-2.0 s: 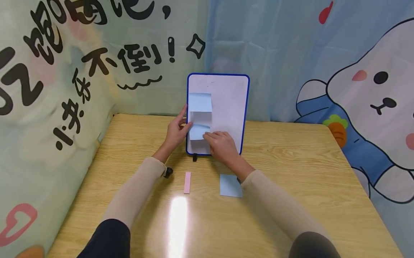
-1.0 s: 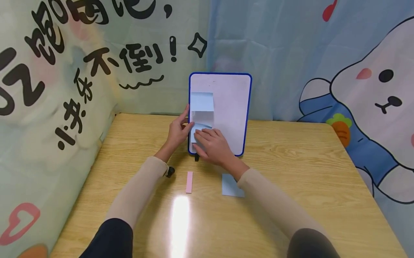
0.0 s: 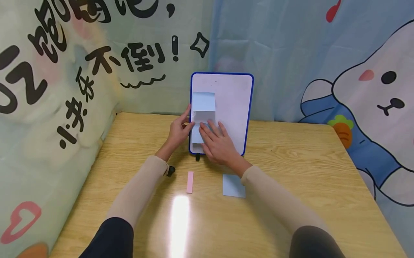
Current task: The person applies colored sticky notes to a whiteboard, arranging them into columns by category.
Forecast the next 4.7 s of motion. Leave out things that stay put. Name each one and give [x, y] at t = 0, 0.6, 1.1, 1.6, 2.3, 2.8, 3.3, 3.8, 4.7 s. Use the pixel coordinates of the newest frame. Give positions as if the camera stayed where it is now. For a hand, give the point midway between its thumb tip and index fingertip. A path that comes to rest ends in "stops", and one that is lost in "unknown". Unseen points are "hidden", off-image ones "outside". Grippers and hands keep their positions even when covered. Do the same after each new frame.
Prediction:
left hand: [207, 114] [207, 114] [207, 114] [207, 114] [207, 114] [205, 117] [191, 129] [185, 141] unknown
right hand: [215, 136] [223, 136] [223, 136] [223, 136] [214, 137] [221, 139] [256, 145] [274, 152] [274, 155]

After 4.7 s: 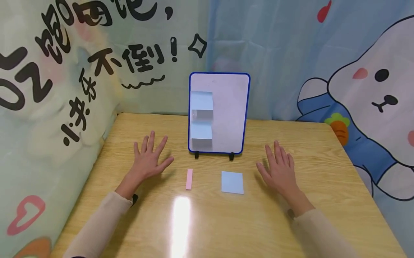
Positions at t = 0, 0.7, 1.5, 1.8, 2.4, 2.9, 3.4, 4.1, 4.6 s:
right hand: [271, 153] [249, 154] [205, 168] [203, 178] [202, 181] [203, 181] stops

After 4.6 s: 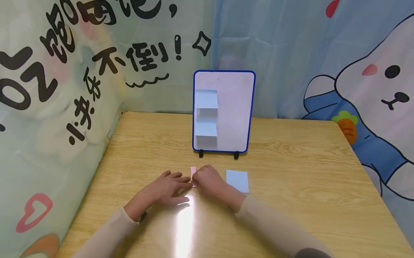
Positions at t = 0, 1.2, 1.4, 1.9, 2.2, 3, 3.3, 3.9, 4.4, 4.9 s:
pink sticky note strip: [193, 176] [194, 175] [194, 175] [194, 174] [195, 173] [194, 173] [197, 169] [200, 162] [219, 153] [232, 126]
right hand: [210, 178] [207, 181] [208, 181] [208, 176] [208, 172] [207, 166] [212, 161] [217, 154] [233, 147] [245, 123]

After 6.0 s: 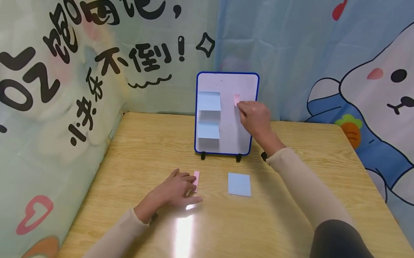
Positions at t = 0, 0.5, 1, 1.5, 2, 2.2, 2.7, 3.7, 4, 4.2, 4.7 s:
left hand: [212, 191] [228, 153] [252, 110] [254, 109] [254, 109] [254, 108] [253, 108] [253, 111] [247, 121] [232, 125] [200, 136]
right hand: [248, 107] [248, 112] [249, 113] [251, 113] [250, 112] [249, 112] [248, 115] [246, 123] [250, 128] [259, 129] [277, 139]

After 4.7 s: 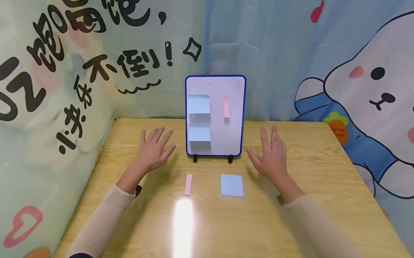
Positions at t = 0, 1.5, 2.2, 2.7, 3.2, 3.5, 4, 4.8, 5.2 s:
right hand: [265, 138] [232, 156] [201, 185] [202, 185] [203, 185] [203, 184] [201, 189] [203, 187] [200, 182]

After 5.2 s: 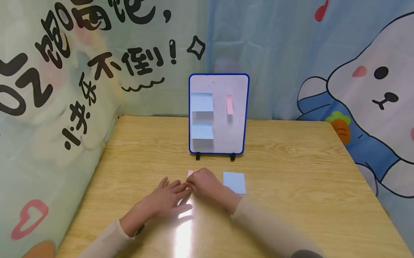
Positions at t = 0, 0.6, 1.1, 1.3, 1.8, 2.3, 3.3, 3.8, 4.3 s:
pink sticky note strip: [190, 177] [190, 176] [191, 173] [191, 169] [191, 162] [197, 166] [219, 158] [226, 132] [228, 125]
right hand: [203, 180] [203, 178] [204, 164] [205, 161] [205, 154] [210, 160] [231, 154] [239, 132] [242, 126]

